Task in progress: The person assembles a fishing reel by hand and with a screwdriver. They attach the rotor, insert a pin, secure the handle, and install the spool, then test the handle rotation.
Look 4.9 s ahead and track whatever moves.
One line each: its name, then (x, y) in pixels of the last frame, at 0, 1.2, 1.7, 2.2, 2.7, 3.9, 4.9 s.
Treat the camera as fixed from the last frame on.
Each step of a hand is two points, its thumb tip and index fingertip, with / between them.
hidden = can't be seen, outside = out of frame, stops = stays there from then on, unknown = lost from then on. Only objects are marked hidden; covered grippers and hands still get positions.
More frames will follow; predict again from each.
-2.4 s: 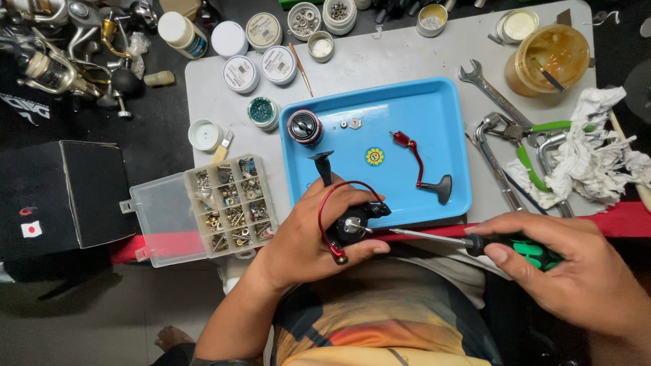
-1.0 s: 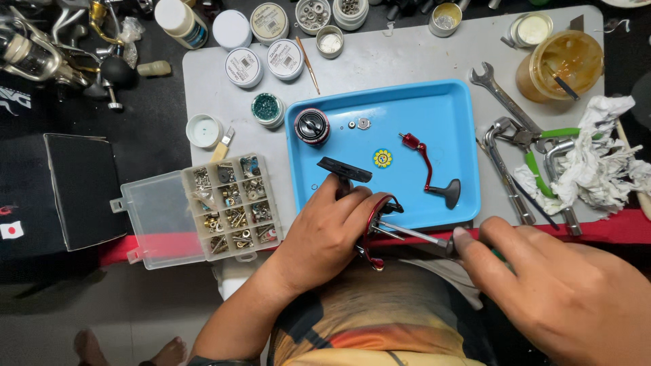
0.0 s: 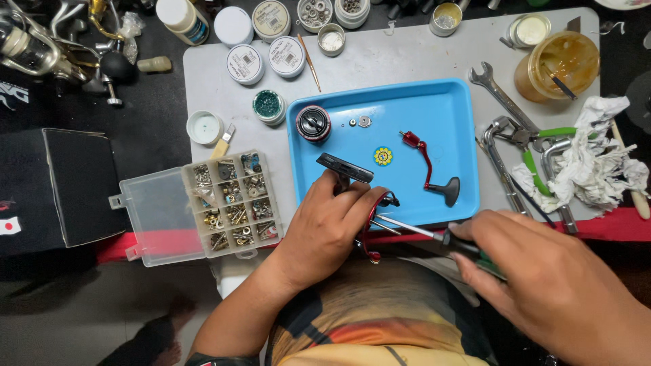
black fishing reel with red bail: (362, 216) (362, 216) (362, 216) (363, 216) (329, 207) (348, 199) (318, 182)
green and black screwdriver: (451, 240) (450, 247) (448, 246) (447, 246) (463, 215) (456, 208) (445, 212)
left hand: (365, 202)/(383, 186) (368, 203)/(382, 187) (370, 203)/(382, 187) (367, 205)/(383, 188) (363, 200)/(350, 179) (401, 218)/(381, 162) (370, 195)/(336, 151)
right hand: (459, 266)/(458, 238) (457, 273)/(457, 245) (454, 272)/(458, 239) (452, 274)/(456, 248) (465, 243)/(450, 203) (418, 207)/(420, 205) (437, 222)/(447, 201)

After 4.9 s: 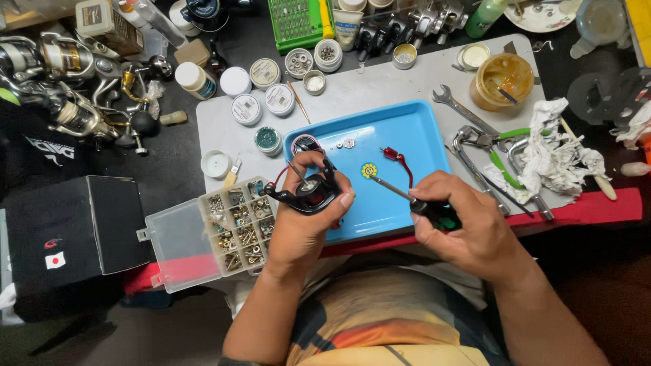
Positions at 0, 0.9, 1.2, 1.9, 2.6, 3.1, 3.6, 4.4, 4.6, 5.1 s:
black fishing reel with red bail: (311, 192) (313, 192) (312, 193) (321, 201) (353, 210) (355, 210) (357, 211) stops
green and black screwdriver: (420, 206) (424, 217) (425, 217) (428, 217) (430, 234) (424, 233) (424, 231) (427, 241) (426, 235) (427, 240)
left hand: (354, 197)/(323, 166) (353, 201)/(327, 172) (353, 201)/(327, 172) (359, 208)/(340, 181) (359, 215)/(371, 190) (367, 207)/(368, 188) stops
right hand: (415, 216)/(419, 197) (426, 232)/(430, 216) (428, 231)/(432, 215) (434, 232)/(426, 204) (445, 253)/(437, 226) (444, 254)/(445, 240) (421, 250)/(445, 237) (422, 263)/(447, 251) (423, 256)/(449, 248) (429, 231)/(460, 276)

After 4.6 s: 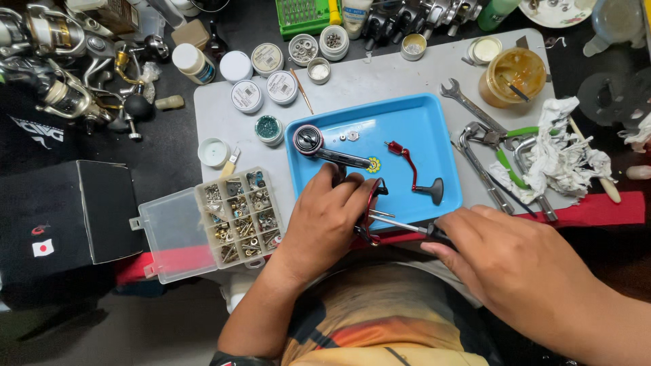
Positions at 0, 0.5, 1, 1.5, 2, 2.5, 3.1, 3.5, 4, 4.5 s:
left hand: (375, 199)/(375, 179) (373, 198)/(375, 181) (368, 195)/(373, 178) (357, 193)/(371, 182) (351, 195)/(369, 185) (367, 201)/(371, 185) (382, 205)/(381, 184) stops
right hand: (429, 253)/(456, 246) (436, 229)/(466, 275) (433, 220)/(442, 245) (433, 253)/(440, 230) (439, 263)/(435, 227) (445, 259)/(439, 232) (466, 269)/(441, 233) (459, 267)/(435, 233) (464, 265)/(437, 231) (464, 262)/(437, 229)

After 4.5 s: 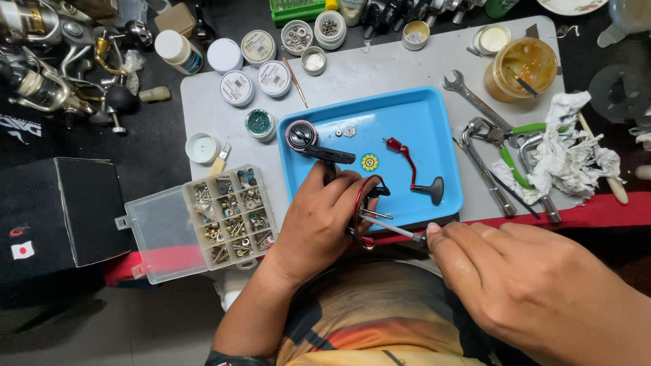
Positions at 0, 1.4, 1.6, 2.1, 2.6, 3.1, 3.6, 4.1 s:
black fishing reel with red bail: (357, 207) (352, 209) (348, 215) (349, 202) (341, 199) (328, 207) (301, 204) (301, 215)
green and black screwdriver: (425, 240) (453, 250) (515, 220) (483, 156) (464, 153) (462, 152) (461, 173) hidden
left hand: (374, 199)/(375, 177) (378, 204)/(375, 186) (382, 213)/(383, 198) (385, 205)/(383, 190) (381, 201)/(370, 189) (364, 217)/(358, 195) (334, 216)/(321, 188) (333, 231)/(318, 198)
right hand: (463, 266)/(436, 230) (458, 269)/(461, 237) (528, 253)/(523, 211) (483, 170)/(488, 148) (461, 161)/(472, 147) (458, 160)/(474, 153) (460, 154)/(475, 148) (358, 143)/(352, 125)

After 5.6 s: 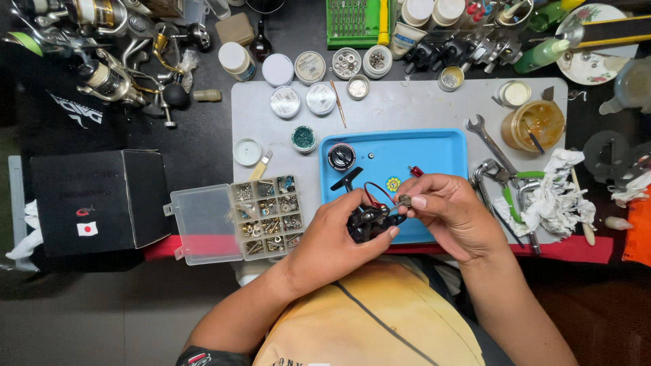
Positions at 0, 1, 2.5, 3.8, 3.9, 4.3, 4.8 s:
black fishing reel with red bail: (367, 221) (372, 224) (382, 233) (378, 238) stops
silver toothed washer: (404, 201) (405, 211) (414, 221) (408, 234) (406, 236) (406, 239) (403, 241)
left hand: (392, 229)/(378, 211) (396, 236)/(383, 220) (404, 240)/(395, 225) (393, 252)/(384, 231) (396, 253)/(384, 230) (391, 256)/(385, 234) (393, 254)/(386, 238)
right hand: (413, 201)/(412, 197) (408, 217)/(413, 212) (418, 226)/(423, 227) (419, 237)/(417, 232) (418, 236)/(414, 236) (424, 247)/(420, 244) (421, 248)/(421, 243)

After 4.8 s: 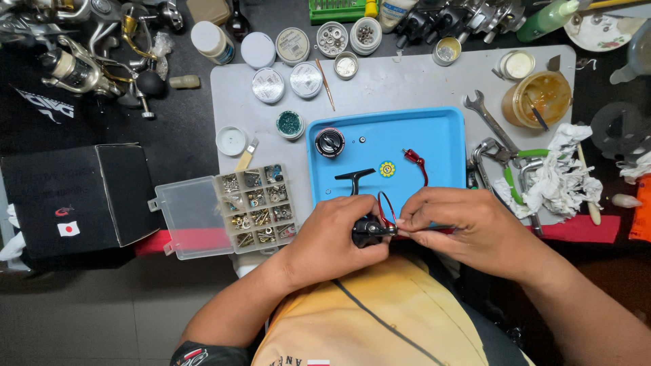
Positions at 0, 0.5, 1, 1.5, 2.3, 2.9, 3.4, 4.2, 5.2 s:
black fishing reel with red bail: (369, 230) (368, 232) (366, 226) (337, 224) (335, 216) (342, 217) (345, 218) (356, 228) (305, 232)
silver toothed washer: (392, 229) (393, 232) (389, 223) (353, 219) (355, 210) (363, 212) (366, 214) (373, 226) (310, 228)
small round bearing: (362, 139) (362, 139) (362, 139) (362, 139) (385, 184) (382, 205) (383, 207) (376, 221) (311, 226)
left hand: (382, 243)/(375, 226) (380, 243)/(379, 234) (383, 237)/(379, 232) (359, 224)/(352, 223) (357, 215)/(350, 214) (364, 216)/(357, 216) (366, 218)/(363, 217) (372, 235)/(367, 227) (300, 229)/(310, 229)
right hand: (410, 237)/(410, 231) (408, 239)/(405, 237) (395, 230)/(393, 230) (369, 151)/(364, 143) (389, 186)/(385, 180) (387, 206)/(384, 199) (388, 208)/(385, 200) (383, 223)/(379, 221) (334, 157)/(325, 133)

